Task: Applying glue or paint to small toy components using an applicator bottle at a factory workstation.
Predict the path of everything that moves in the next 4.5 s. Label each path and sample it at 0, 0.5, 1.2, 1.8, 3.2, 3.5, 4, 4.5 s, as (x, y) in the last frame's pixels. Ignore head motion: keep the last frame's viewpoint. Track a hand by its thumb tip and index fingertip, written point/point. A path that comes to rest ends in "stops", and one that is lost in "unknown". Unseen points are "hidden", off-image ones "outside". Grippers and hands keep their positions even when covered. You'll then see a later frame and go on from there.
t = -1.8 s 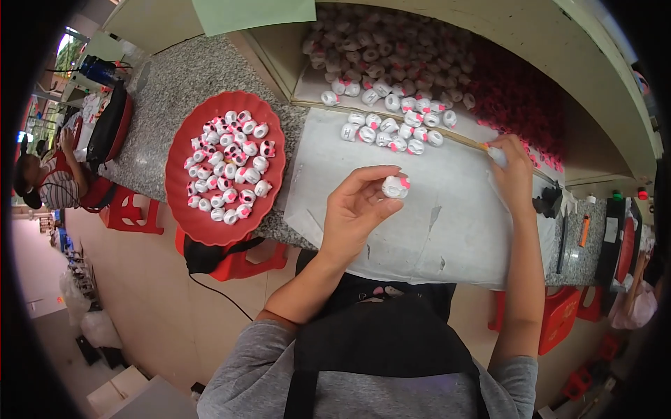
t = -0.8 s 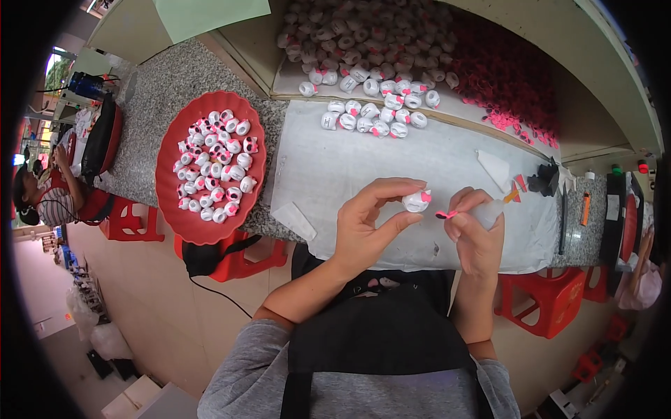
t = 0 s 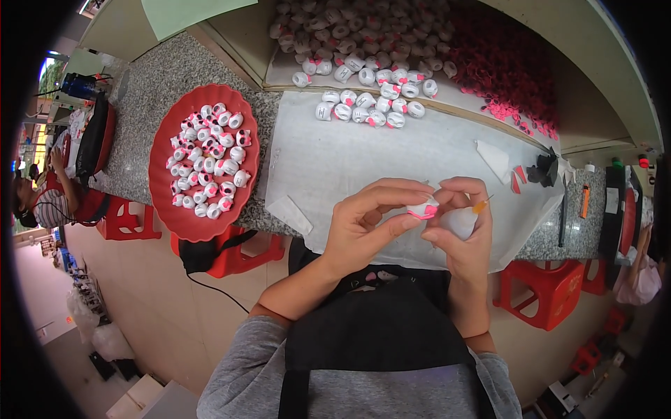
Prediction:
translucent glue bottle with orange needle tip: (462, 220) (462, 221) (458, 213) (461, 229) (474, 202) (512, 216) (483, 259) (472, 263)
white toy cat head with pink bow: (423, 207) (426, 221) (422, 206) (425, 229) hidden hidden hidden hidden
white toy cat head with pink bow: (430, 88) (430, 88) (430, 88) (430, 88) (400, 164) (393, 183) (403, 193) (403, 197)
tiny pink toy sunglasses: (421, 216) (427, 228) (421, 213) (427, 237) hidden hidden hidden hidden
left hand: (413, 227)/(422, 199) (415, 235)/(420, 216) (409, 218)/(418, 191) (417, 247)/(423, 224) (403, 180)/(410, 157) (390, 201)/(388, 169) (402, 214)/(396, 174) (400, 217)/(397, 178)
right hand: (428, 225)/(444, 199) (422, 238)/(431, 208) (420, 221)/(423, 190) (429, 242)/(430, 212) (474, 215)/(478, 176) (509, 231)/(525, 199) (462, 281)/(503, 250) (441, 282)/(493, 254)

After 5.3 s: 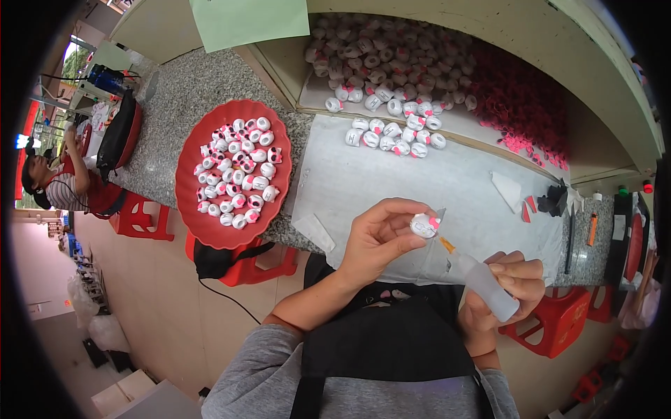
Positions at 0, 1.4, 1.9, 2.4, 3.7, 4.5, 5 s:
translucent glue bottle with orange needle tip: (484, 285) (523, 210) (510, 142) (491, 209) (485, 237) (474, 239) (465, 242)
white toy cat head with pink bow: (425, 225) (380, 188) (383, 191) (424, 217) (427, 217) (432, 225) (432, 237)
tiny pink toy sunglasses: hidden hidden hidden (460, 199) (443, 235) (430, 232) (431, 243)
left hand: (423, 244)/(421, 209) (385, 206)/(377, 173) (388, 208)/(385, 177) (425, 229)/(430, 194) (422, 232)/(426, 206) (423, 241)/(430, 219) (422, 246)/(430, 222)
right hand: (464, 302)/(503, 280) (510, 207)/(527, 199) (513, 151)/(513, 135) (458, 207)/(463, 188) (455, 236)/(463, 229) (440, 237)/(449, 233) (428, 253)/(438, 217)

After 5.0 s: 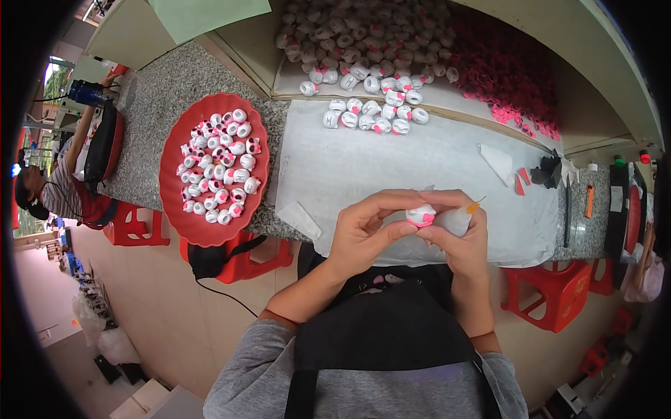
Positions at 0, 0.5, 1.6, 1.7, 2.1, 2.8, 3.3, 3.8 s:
translucent glue bottle with orange needle tip: (456, 220) (458, 222) (455, 215) (452, 216) (465, 220) (449, 219) (475, 209) (468, 214)
white toy cat head with pink bow: (420, 216) (421, 221) (419, 209) (415, 211) (419, 220) (405, 223) (256, 138) (256, 138)
tiny pink toy sunglasses: (420, 223) (422, 228) (418, 216) (415, 218) (421, 226) (407, 228) (250, 146) (250, 146)
left hand: (411, 227)/(417, 200) (409, 230)/(416, 211) (408, 222)/(414, 198) (405, 224)/(412, 200) (417, 229)/(425, 207) (403, 236)/(405, 214) (370, 148)/(375, 128) (384, 145)/(385, 127)
right hand: (418, 233)/(425, 195) (420, 234)/(425, 207) (422, 222)/(422, 194) (420, 225)/(418, 196) (438, 225)/(438, 196) (414, 232)/(420, 201) (452, 213)/(459, 175) (468, 226)/(466, 190)

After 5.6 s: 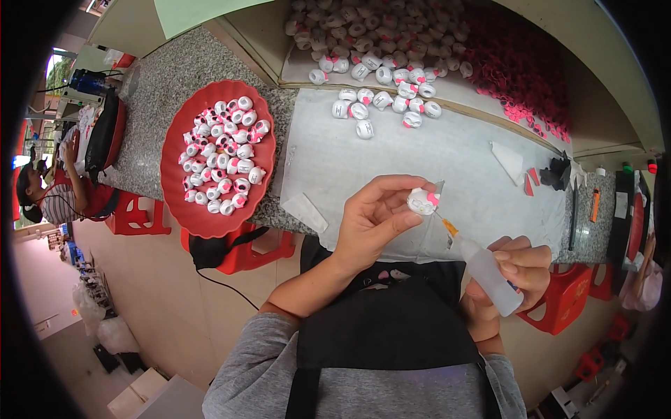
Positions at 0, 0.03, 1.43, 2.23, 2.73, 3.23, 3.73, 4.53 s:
translucent glue bottle with orange needle tip: (489, 275) (489, 276) (525, 189) (515, 127) (483, 213) (469, 217) (466, 223) (464, 217)
white toy cat head with pink bow: (423, 201) (423, 201) (392, 170) (394, 166) (428, 197) (420, 199) (431, 219) (429, 211)
tiny pink toy sunglasses: hidden hidden hidden (482, 118) (431, 212) (420, 209) (432, 227) (427, 218)
left hand: (420, 220)/(419, 181) (420, 220)/(420, 181) (394, 189)/(389, 154) (393, 187)/(389, 153) (417, 212)/(426, 187) (415, 216)/(419, 184) (420, 231)/(428, 211) (417, 225)/(427, 201)
right hand: (460, 292)/(504, 270) (461, 291)/(505, 270) (513, 184)/(531, 175) (493, 126)/(494, 124) (447, 214)/(449, 207) (434, 219)/(455, 186) (427, 234)/(436, 208) (430, 225)/(433, 197)

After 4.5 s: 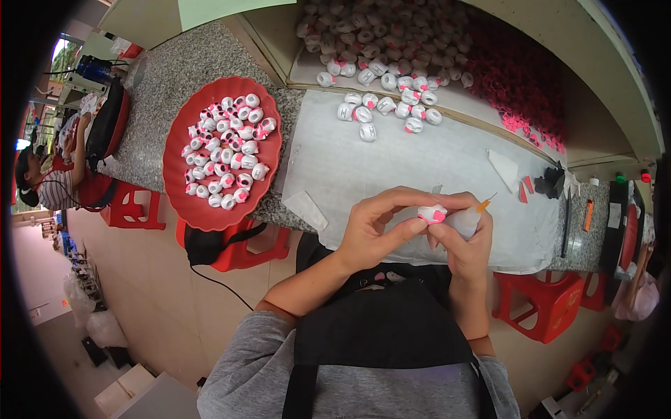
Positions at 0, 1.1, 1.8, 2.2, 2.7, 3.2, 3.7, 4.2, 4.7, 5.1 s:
translucent glue bottle with orange needle tip: (465, 221) (481, 222) (524, 233) (510, 272) (496, 276) (496, 278) (495, 279) (496, 277) (494, 272) (524, 163)
white toy cat head with pink bow: (368, 132) (373, 136) (437, 194) (439, 206) (438, 206) (439, 206) (443, 207) (442, 212) (441, 208) (395, 172)
left hand: (420, 226)/(431, 204) (379, 142)/(377, 126) (432, 203)/(441, 184) (436, 219)/(440, 183) (436, 224)/(439, 186) (439, 223)/(439, 186) (442, 226)/(444, 189) (441, 233)/(446, 199) (439, 228)/(449, 198) (400, 192)/(393, 153)
right hand: (433, 227)/(437, 200) (474, 228)/(483, 188) (523, 247)/(535, 216) (495, 292)/(525, 262) (476, 298)/(509, 266) (478, 289)/(513, 274) (482, 290)/(514, 273) (468, 283)/(508, 272) (480, 277)/(512, 267) (511, 166)/(520, 146)

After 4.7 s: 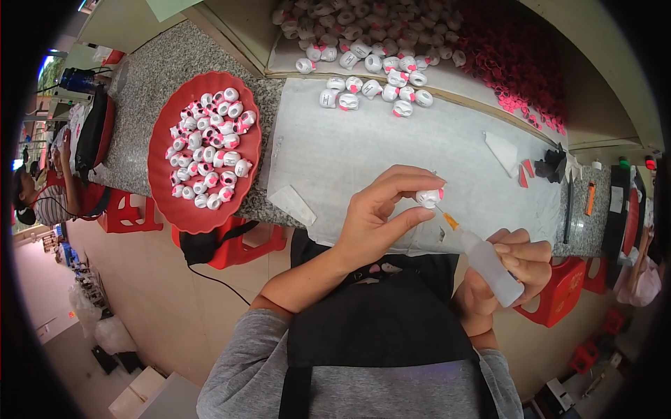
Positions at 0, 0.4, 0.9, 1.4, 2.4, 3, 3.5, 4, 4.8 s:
translucent glue bottle with orange needle tip: (490, 267) (520, 143) (495, 58) (507, 73) (479, 209) (463, 213) (467, 220) (469, 218) (469, 201)
white toy cat head with pink bow: (429, 196) (375, 160) (378, 158) (380, 157) (421, 190) (425, 199) (430, 214) (432, 209) (248, 152)
tiny pink toy sunglasses: hidden hidden hidden hidden (429, 207) (423, 209) (430, 222) (430, 215) hidden
left hand: (428, 218)/(437, 186) (382, 181)/(372, 139) unknown
right hand: (473, 273)/(509, 261) (505, 147)/(515, 124) (482, 59)/(485, 45) (486, 77)/(487, 79) (441, 210)/(448, 201) (425, 221)/(441, 193) (426, 231)/(436, 203) (431, 221)/(436, 191) (443, 204)/(441, 166)

